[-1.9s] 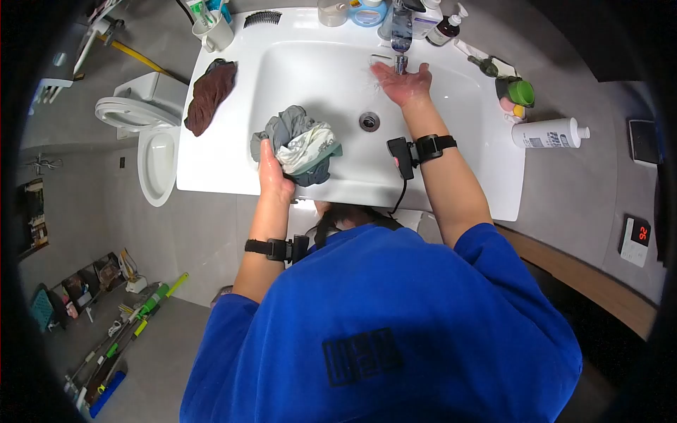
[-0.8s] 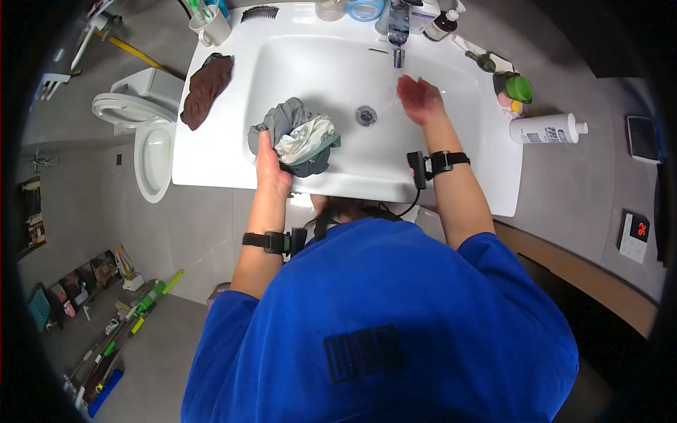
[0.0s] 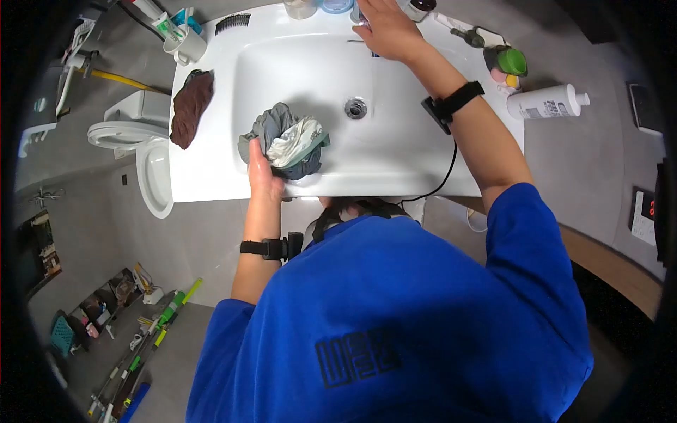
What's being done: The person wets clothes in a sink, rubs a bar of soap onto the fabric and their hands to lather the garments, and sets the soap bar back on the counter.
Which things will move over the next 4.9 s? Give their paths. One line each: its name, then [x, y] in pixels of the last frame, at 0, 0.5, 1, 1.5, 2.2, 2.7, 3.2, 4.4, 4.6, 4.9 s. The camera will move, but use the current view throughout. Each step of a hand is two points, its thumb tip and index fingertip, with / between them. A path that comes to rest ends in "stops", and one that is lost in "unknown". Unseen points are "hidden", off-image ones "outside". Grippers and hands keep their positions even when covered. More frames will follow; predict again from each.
gray garment: [271, 125] [269, 125] [270, 124] [270, 126] [269, 127] [268, 126] [270, 126] [316, 112] stops
bundle of green, white and dark clothes: [297, 147] [298, 149] [298, 149] [297, 148] [296, 150] [296, 150] [296, 150] [327, 145] stops
left hand: [255, 134]/[269, 127] [256, 136]/[265, 133] [257, 137]/[264, 135] [257, 135]/[268, 133] [258, 135]/[264, 131] [258, 137]/[260, 132] [261, 136]/[265, 132] [310, 122]/[281, 125] [309, 122]/[279, 125] [305, 120]/[279, 126]
right hand: [357, 24]/outside [358, 112]/[360, 106] [354, 105]/[361, 104] [354, 106]/[362, 102] outside outside [403, 55]/[410, 39] [483, 32]/[480, 29] [482, 34]/[479, 28] [490, 39]/[485, 22]

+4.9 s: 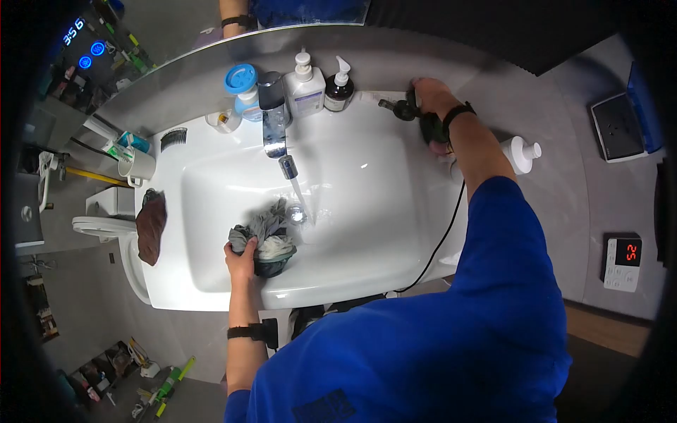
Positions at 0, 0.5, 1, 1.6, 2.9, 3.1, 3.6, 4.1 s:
gray garment: [260, 224] [260, 224] [255, 224] [252, 226] [247, 226] [235, 227] [222, 233] [222, 235]
bundle of green, white and dark clothes: [274, 254] [274, 251] [274, 248] [275, 247] [267, 243] [256, 244] [246, 252] [250, 254]
white soap bar: hidden [439, 74] [362, 172] [296, 200] [258, 135] [268, 152] [293, 228] [294, 223]
chrome faucet lever: [272, 91] [272, 91] [272, 91] [272, 91] [268, 110] stops
left hand: [253, 236]/[234, 239] [252, 234]/[232, 235] [250, 237]/[233, 238] [249, 239]/[231, 237] [241, 236]/[224, 231] [228, 237]/[211, 231] [218, 247]/[198, 240] [212, 259]/[191, 243]
right hand: [425, 106]/[418, 87] [439, 78]/[457, 66] [388, 158]/[366, 146] [294, 176]/[285, 180] [271, 147]/[265, 128] [280, 157]/[267, 134] [296, 234]/[295, 226] [299, 229]/[299, 224]

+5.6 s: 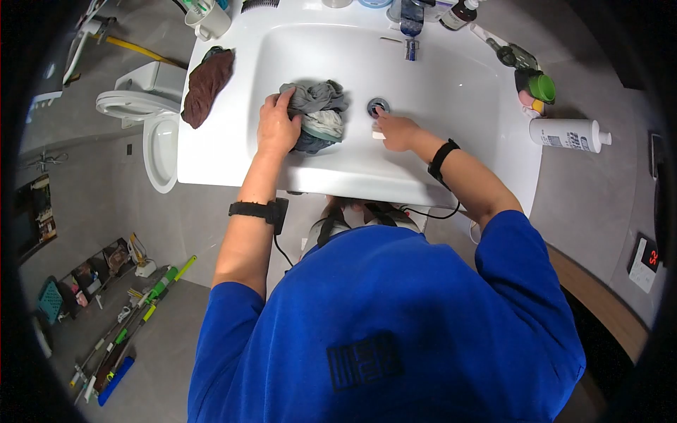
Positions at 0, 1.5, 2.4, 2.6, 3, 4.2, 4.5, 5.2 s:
gray garment: [315, 96] [366, 103] [402, 108] [408, 136] [415, 125] [487, 141] [451, 119] [463, 160]
white soap bar: [379, 133] [419, 106] [516, 133] [442, 151] [529, 145] [595, 174] [559, 170] [545, 143]
round metal drain stopper: [378, 107] hidden [388, 143] hidden hidden hidden hidden hidden
left hand: [296, 114]/[292, 86] [344, 41]/[371, 53] [371, 63]/[394, 68] [414, 124]/[430, 101] [306, 102]/[316, 91] [388, 95]/[409, 98] [371, 83]/[372, 73] [439, 149]/[442, 141]
right hand: [390, 136]/[381, 123] [391, 121]/[390, 89] [497, 123]/[500, 122] [437, 120]/[431, 116] [541, 128]/[540, 111] [610, 184]/[598, 131] [573, 168]/[563, 133] [535, 174]/[519, 124]

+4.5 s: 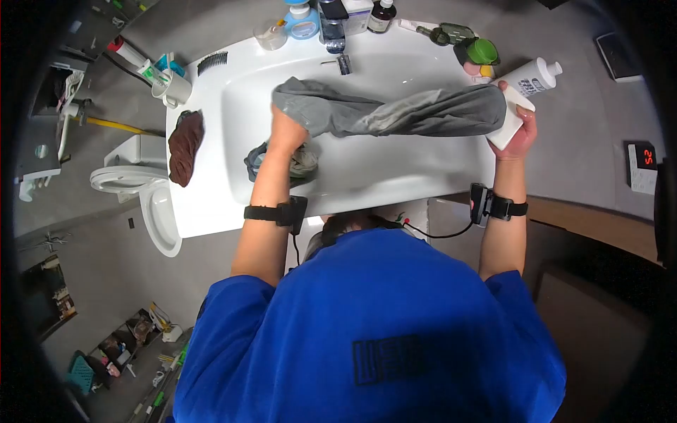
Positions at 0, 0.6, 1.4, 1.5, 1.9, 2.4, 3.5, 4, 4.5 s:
gray garment: [391, 112] [407, 142] [379, 131] [365, 132] [346, 109] [342, 116] [334, 156] [323, 162] [342, 113]
white soap bar: [511, 116] [463, 91] [388, 16] [409, 37] [351, 159] hidden [344, 103] [321, 125] [308, 156]
left hand: [315, 106]/[314, 97] [388, 141]/[391, 134] [388, 160]/[400, 141] [359, 111]/[384, 104] [345, 99]/[352, 94] [372, 103]/[375, 104] [331, 107]/[358, 94] [354, 118]/[351, 93] [329, 120]/[336, 103]
right hand: [523, 108]/[501, 80] [463, 122]/[434, 87] [378, 33]/[384, 14] [398, 50]/[409, 38] [340, 154]/[352, 132] [364, 128]/[372, 103] [322, 111]/[333, 86] [313, 139]/[311, 116] [307, 153]/[304, 127]

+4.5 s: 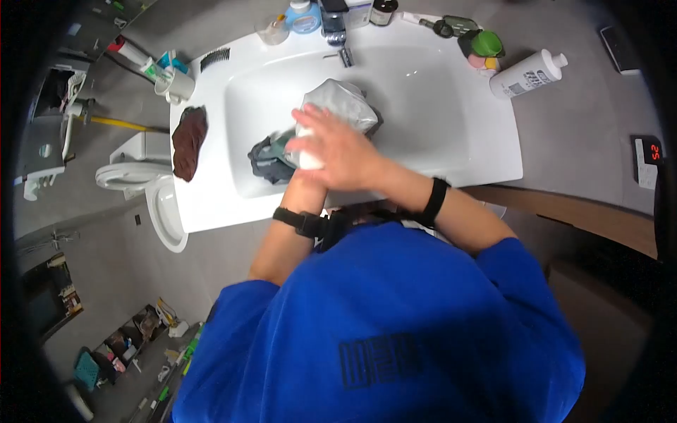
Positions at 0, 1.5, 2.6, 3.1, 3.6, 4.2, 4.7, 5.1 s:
gray garment: [344, 106] [327, 142] [328, 136] [324, 121] [316, 142] [337, 120] [376, 104] [370, 111]
white soap bar: [308, 148] [348, 93] [337, 79] [314, 133] [320, 111] [393, 114] [457, 90] [453, 82]
left hand: [330, 113]/[337, 95] [361, 106]/[359, 85] [368, 116]/[359, 87] [339, 102]/[340, 77] [354, 101]/[353, 79] [373, 113]/[376, 83] [296, 106]/[310, 85] [342, 118]/[350, 107]
right hand: [307, 145]/[303, 119] [312, 116]/[326, 95] [308, 109]/[315, 84] [308, 129]/[308, 99] [313, 115]/[314, 85] [377, 63]/[364, 68] [446, 75]/[430, 51] [441, 66]/[433, 42]

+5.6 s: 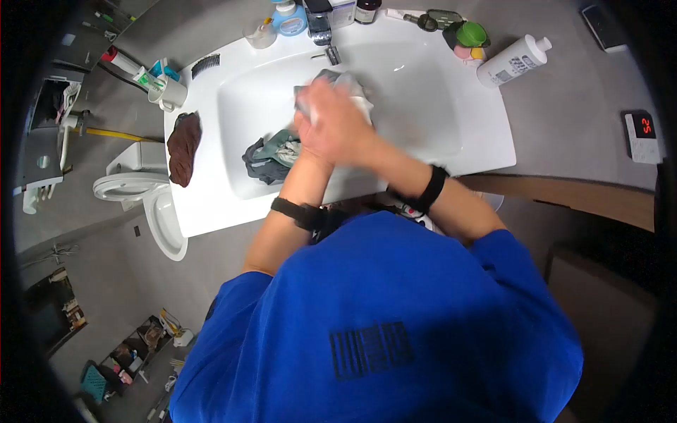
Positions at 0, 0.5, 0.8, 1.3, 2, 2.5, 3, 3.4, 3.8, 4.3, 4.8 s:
gray garment: [347, 93] [316, 110] [323, 113] [347, 111] [359, 121] [358, 95] [354, 147] [362, 163] [352, 134] [337, 117] [353, 142]
white soap bar: [310, 112] [335, 85] [348, 81] [406, 124] [418, 132] [327, 139] [339, 82] [331, 105] [352, 72] [359, 97] [343, 75]
left hand: [314, 97]/[340, 83] [287, 97]/[332, 76] [293, 91]/[342, 78] [308, 95]/[347, 86] [320, 83]/[357, 79] [330, 89]/[359, 82] [320, 94]/[347, 85] [325, 92]/[354, 83] [324, 90]/[353, 81] [303, 98]/[330, 93] [329, 97]/[348, 89]
right hand: [301, 118]/[304, 94] [314, 99]/[334, 70] [332, 77]/[349, 61] [375, 67]/[353, 81] [387, 111]/[389, 93] [325, 127]/[335, 91] [321, 96]/[331, 75] [328, 97]/[337, 71] [338, 81]/[349, 62] [339, 92]/[337, 67] [323, 95]/[331, 72]

